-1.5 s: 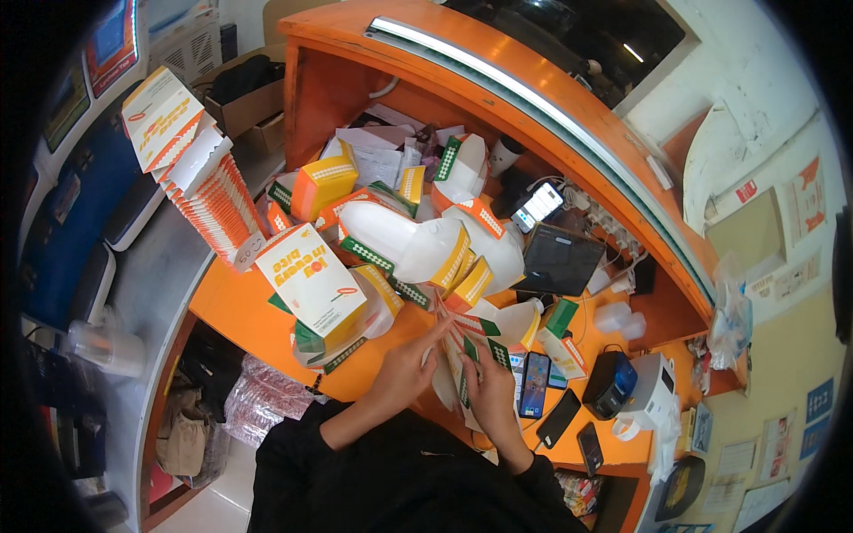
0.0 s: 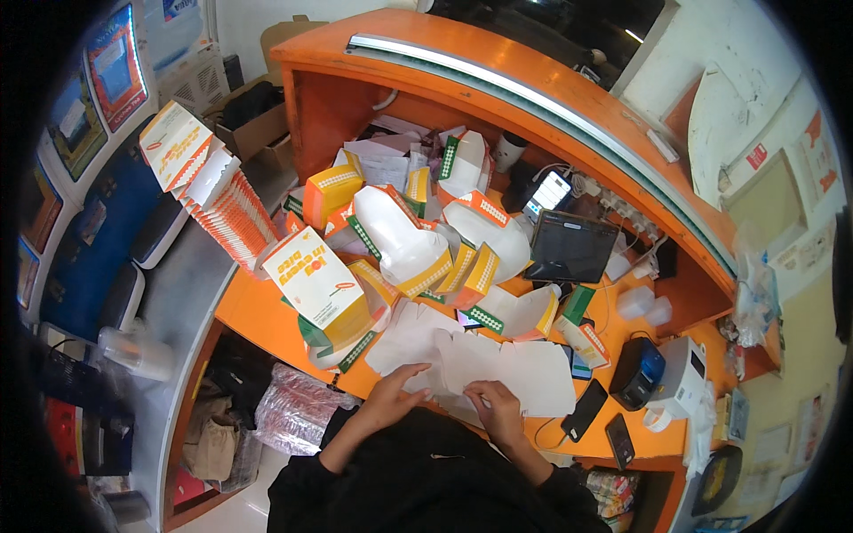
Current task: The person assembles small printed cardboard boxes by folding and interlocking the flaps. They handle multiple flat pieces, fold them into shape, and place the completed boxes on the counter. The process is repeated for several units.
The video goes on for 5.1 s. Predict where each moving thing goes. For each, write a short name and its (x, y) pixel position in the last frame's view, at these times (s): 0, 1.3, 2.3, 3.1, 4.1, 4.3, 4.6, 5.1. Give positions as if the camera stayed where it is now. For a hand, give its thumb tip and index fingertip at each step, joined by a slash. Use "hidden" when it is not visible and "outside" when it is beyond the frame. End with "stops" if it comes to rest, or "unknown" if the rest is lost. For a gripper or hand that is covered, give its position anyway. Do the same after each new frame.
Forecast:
printed cardboard box with serrated orange edge: (464, 368) (540, 413) (588, 407) (568, 375) (557, 364) (560, 370) (557, 374) (576, 361)
left hand: (430, 394)/(430, 365) (535, 394)/(528, 400) (597, 396)/(557, 403) (564, 394)/(537, 385) (554, 375)/(549, 375) (557, 386)/(561, 383) (560, 391)/(556, 390) (563, 396)/(559, 382)
right hand: (468, 398)/(470, 388) (541, 418)/(554, 410) (597, 376)/(598, 361) (590, 416)/(598, 405) (590, 390)/(598, 389) (593, 392)/(601, 393) (580, 396)/(594, 393) (569, 400)/(591, 366)

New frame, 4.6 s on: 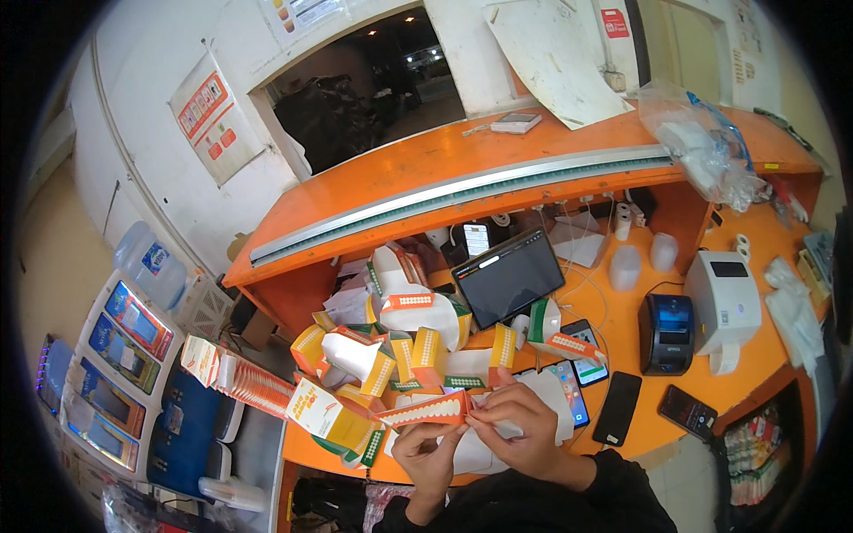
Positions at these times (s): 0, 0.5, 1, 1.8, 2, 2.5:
printed cardboard box with serrated orange edge: (432, 413) (459, 394) (509, 394) (434, 404) (449, 404) (419, 413)
left hand: (463, 425)/(453, 425) (465, 428)/(457, 417) (478, 428)/(469, 414) (419, 413)/(425, 398) (440, 420)/(451, 410) (439, 440)/(436, 420)
right hand: (474, 424)/(478, 417) (470, 430)/(475, 392) (530, 368)/(544, 330) (495, 413)/(490, 400) (497, 432)/(490, 431) (504, 422)/(506, 421)

